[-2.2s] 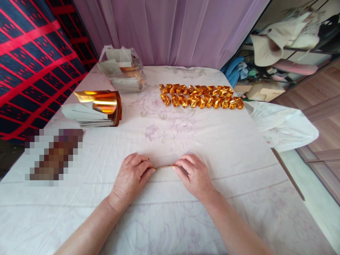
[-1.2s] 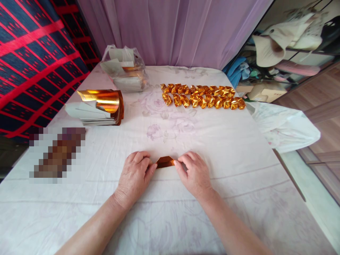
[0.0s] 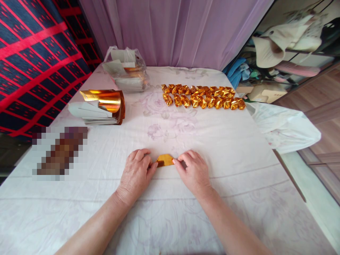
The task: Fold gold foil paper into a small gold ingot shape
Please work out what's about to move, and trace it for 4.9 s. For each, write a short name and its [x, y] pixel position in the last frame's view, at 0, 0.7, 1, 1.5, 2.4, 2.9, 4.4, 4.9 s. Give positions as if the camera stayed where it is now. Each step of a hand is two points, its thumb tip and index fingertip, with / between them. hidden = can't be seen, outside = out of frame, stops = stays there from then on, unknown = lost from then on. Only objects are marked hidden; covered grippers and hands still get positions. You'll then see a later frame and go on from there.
left hand: [155, 162]/[151, 167] [154, 162]/[152, 165] [155, 162]/[160, 162] stops
right hand: [176, 158]/[179, 164] [176, 159]/[175, 161] [176, 161]/[167, 161] [170, 162]/[169, 162] [166, 163]/[169, 162] [165, 163]/[169, 162] [178, 161]/[169, 163] [180, 162]/[169, 163]

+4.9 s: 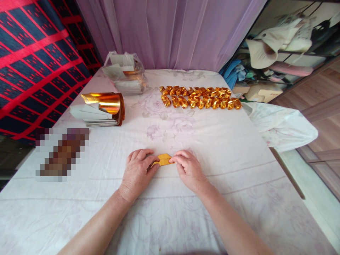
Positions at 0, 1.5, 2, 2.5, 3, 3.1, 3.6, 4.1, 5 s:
right hand: [178, 161]/[168, 162] [175, 162]/[169, 162] [175, 162]/[169, 162] [168, 161]/[169, 162] [165, 161]/[170, 161] [166, 162]/[170, 162] [170, 161]/[169, 163] [175, 160]/[170, 161] [180, 161]/[172, 162]

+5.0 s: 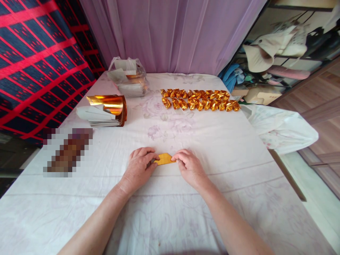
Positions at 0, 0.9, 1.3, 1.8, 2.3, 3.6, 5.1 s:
left hand: [153, 162]/[158, 160] [161, 162]/[159, 160] [160, 162]/[158, 160] [155, 162]/[158, 158] [155, 162]/[158, 157] [148, 156]/[154, 157] [156, 174]/[161, 172]
right hand: [180, 160]/[172, 161] [168, 161]/[171, 160] [169, 160]/[171, 160] [177, 158]/[170, 159] [180, 156]/[174, 155] [172, 166]/[166, 169] [166, 165]/[165, 167]

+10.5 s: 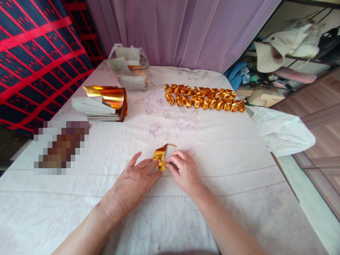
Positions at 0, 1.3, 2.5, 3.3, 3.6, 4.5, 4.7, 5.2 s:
left hand: [156, 176]/[160, 174] [156, 177]/[158, 177] [156, 174]/[161, 170] [161, 167]/[162, 169] [155, 169]/[157, 170] [158, 169]/[157, 163] [154, 165]/[157, 161] [158, 170]/[159, 171]
right hand: [168, 163]/[166, 164] [173, 162]/[165, 163] [180, 156]/[174, 152] [179, 156]/[172, 151] [181, 157]/[172, 153] [173, 166]/[164, 165] [170, 168]/[164, 169] [167, 169]/[164, 169]

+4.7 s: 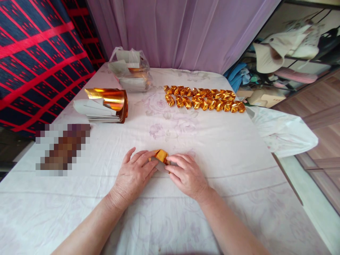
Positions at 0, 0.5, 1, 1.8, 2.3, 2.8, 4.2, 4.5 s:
left hand: [154, 166]/[158, 162] [159, 172]/[159, 172] [161, 172]/[159, 172] [161, 172]/[161, 173] [159, 169]/[159, 171] [158, 168]/[159, 169] stops

